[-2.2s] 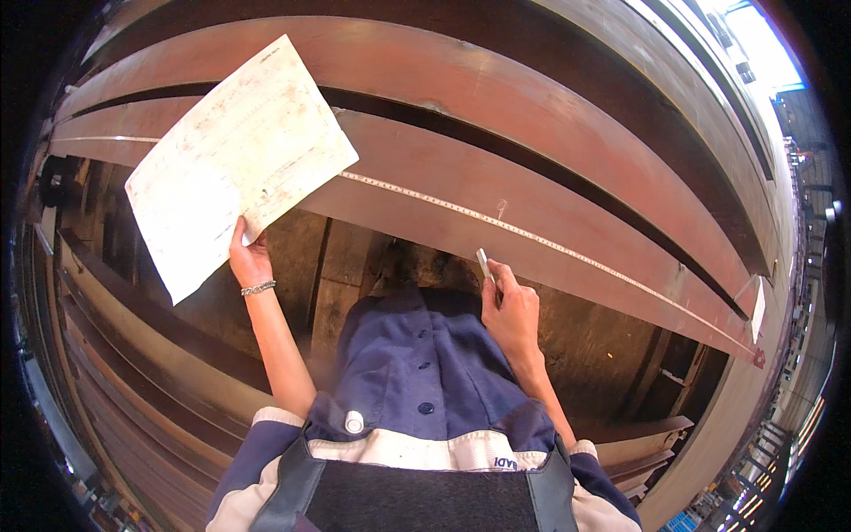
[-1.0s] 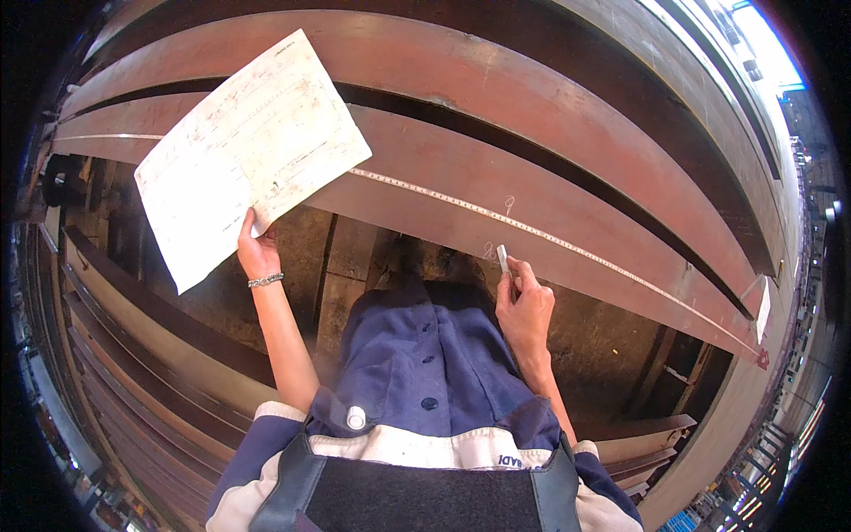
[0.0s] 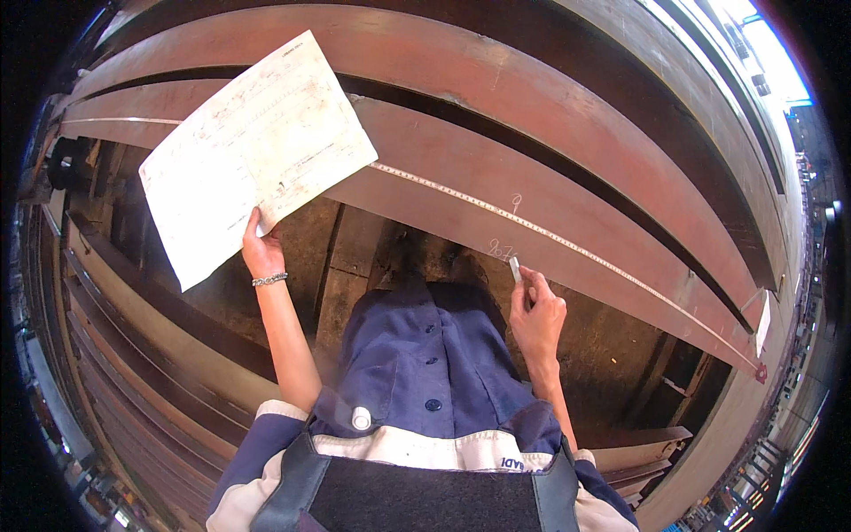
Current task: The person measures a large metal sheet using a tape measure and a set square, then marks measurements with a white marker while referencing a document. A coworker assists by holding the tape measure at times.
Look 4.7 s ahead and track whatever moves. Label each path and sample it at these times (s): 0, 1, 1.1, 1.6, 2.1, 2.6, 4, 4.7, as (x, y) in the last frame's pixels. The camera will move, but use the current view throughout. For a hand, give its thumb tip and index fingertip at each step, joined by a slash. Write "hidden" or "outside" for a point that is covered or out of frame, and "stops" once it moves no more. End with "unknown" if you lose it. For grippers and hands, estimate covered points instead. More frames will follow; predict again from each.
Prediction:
stained white paper drawing: (253, 154) (207, 256) (226, 279) (218, 290) (230, 247) (232, 222) (217, 265) (202, 258)
white chalk marker stick: (516, 271) (532, 341) (521, 326) hidden hidden hidden (495, 182) (478, 162)
left hand: (252, 211)/(254, 204) (243, 300)/(242, 292) (256, 317)/(256, 310) (262, 336)/(258, 324) (271, 297)/(268, 285) (267, 278)/(264, 264) (209, 294)/(209, 292) (190, 288)/(186, 282)
right hand: (524, 283)/(528, 269) (533, 334)/(531, 336) (522, 321)/(523, 326) (492, 325)/(495, 315) (485, 299)/(486, 292) (491, 281)/(491, 279) (474, 177)/(472, 180) (460, 171)/(465, 178)

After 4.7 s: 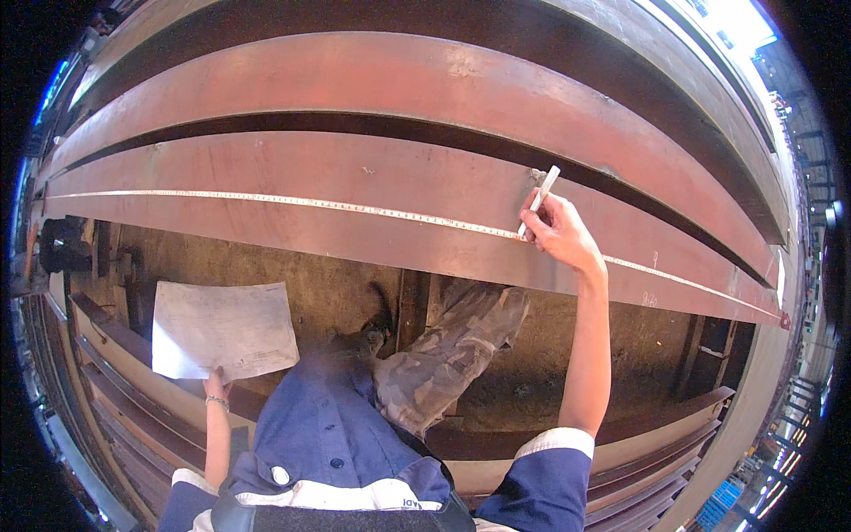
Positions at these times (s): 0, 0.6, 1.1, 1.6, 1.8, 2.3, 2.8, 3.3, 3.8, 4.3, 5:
white chalk marker stick: (539, 201) (535, 200) (545, 183) (545, 203) (543, 205) (561, 188) (548, 213) (516, 283) (518, 288) (527, 291) (531, 296)
right hand: (522, 213)/(528, 219) (519, 212)/(526, 220) (527, 192)/(533, 196) (527, 211)/(530, 219) (526, 212)/(529, 221) (538, 186)/(540, 192) (542, 229)/(548, 217) (522, 299)/(524, 285) (521, 307)/(523, 293) (525, 306)/(529, 293) (535, 309)/(541, 295)

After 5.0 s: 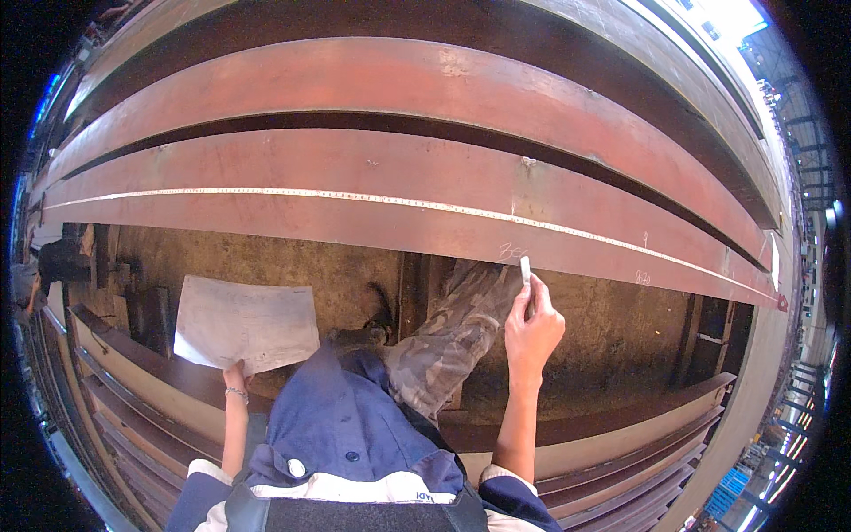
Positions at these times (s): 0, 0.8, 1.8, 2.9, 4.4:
stained white paper drawing: (247, 325) (249, 323) (261, 331) (247, 298) (109, 287)
white chalk marker stick: (525, 273) (538, 224) (528, 213) hidden (328, 114)
left hand: (240, 358)/(237, 353) (245, 358)/(241, 353) (257, 364)/(252, 359) (250, 328)/(247, 327) (134, 334)/(138, 329)
right hand: (529, 285)/(534, 272) (545, 242)/(547, 229) (530, 221)/(532, 212) (532, 226)/(524, 207) (317, 103)/(316, 111)

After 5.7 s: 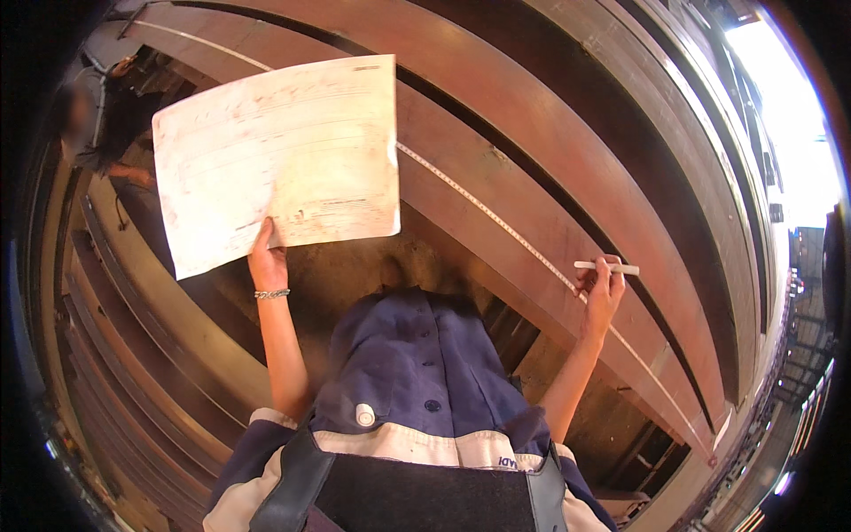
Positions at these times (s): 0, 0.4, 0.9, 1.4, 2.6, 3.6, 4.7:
stained white paper drawing: (277, 160) (283, 170) (289, 171) stops
white chalk marker stick: (606, 267) (581, 253) (558, 222) (554, 212) (528, 189) (533, 197) (549, 208)
left hand: (266, 221)/(270, 213) (270, 227)/(273, 220) (274, 228)/(278, 222) (276, 229)/(280, 222) (283, 230)/(285, 223) (282, 228)/(285, 222) (276, 233)/(279, 225)
right hand: (602, 257)/(596, 262) (573, 247)/(567, 249) (551, 220)/(545, 228) (545, 213)/(542, 221) (517, 189)/(517, 198) (521, 197)/(520, 205) (548, 210)/(554, 196)

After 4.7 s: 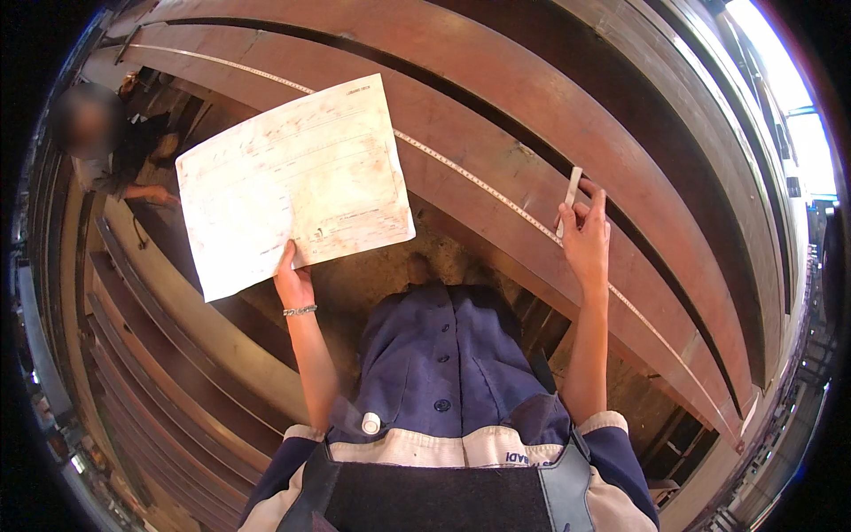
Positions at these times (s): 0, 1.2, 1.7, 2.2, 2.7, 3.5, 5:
white chalk marker stick: (569, 201) (550, 191) (612, 239) (506, 249) (507, 226) (508, 242) (601, 225)
right hand: (569, 203)/(573, 188) (558, 204)/(560, 190) (617, 236)/(610, 237) (502, 246)/(507, 266) (502, 240)/(516, 216) (507, 254)/(516, 233) (605, 222)/(595, 223)

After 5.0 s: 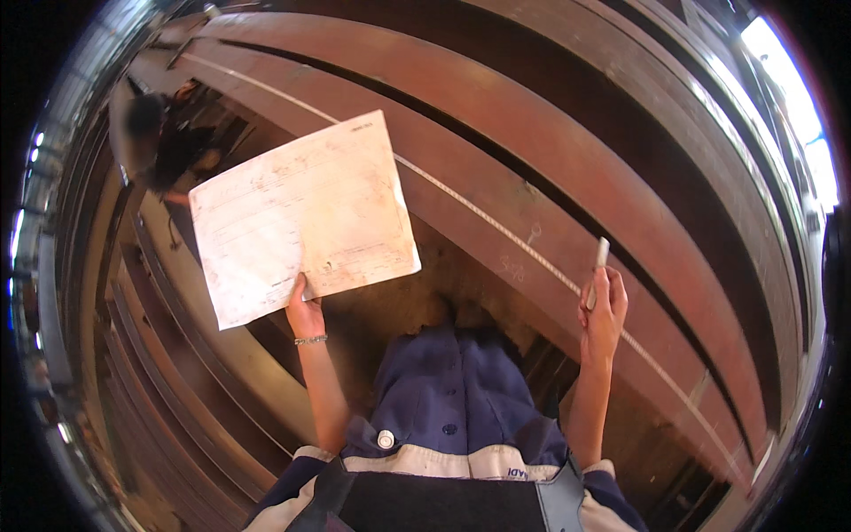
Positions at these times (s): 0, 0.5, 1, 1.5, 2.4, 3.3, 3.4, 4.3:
stained white paper drawing: (304, 215) (306, 227) (298, 211) (289, 216) (272, 190) (266, 191) stops
white chalk marker stick: (597, 273) (542, 221) (523, 197) (599, 153) (559, 180) (562, 187) (578, 182) (565, 197)
left hand: (299, 274)/(301, 266) (315, 276)/(310, 272) (309, 265)/(307, 261) (293, 276)/(293, 269) (274, 263)/(277, 250) (263, 260)/(268, 249) (261, 260)/(265, 248) (255, 256)/(261, 246)
right hand: (601, 269)/(592, 270) (535, 224)/(535, 221) (510, 189)/(509, 191) (588, 143)/(583, 150) (545, 179)/(546, 190) (549, 178)/(552, 179) (562, 173)/(561, 176) (545, 194)/(547, 203)

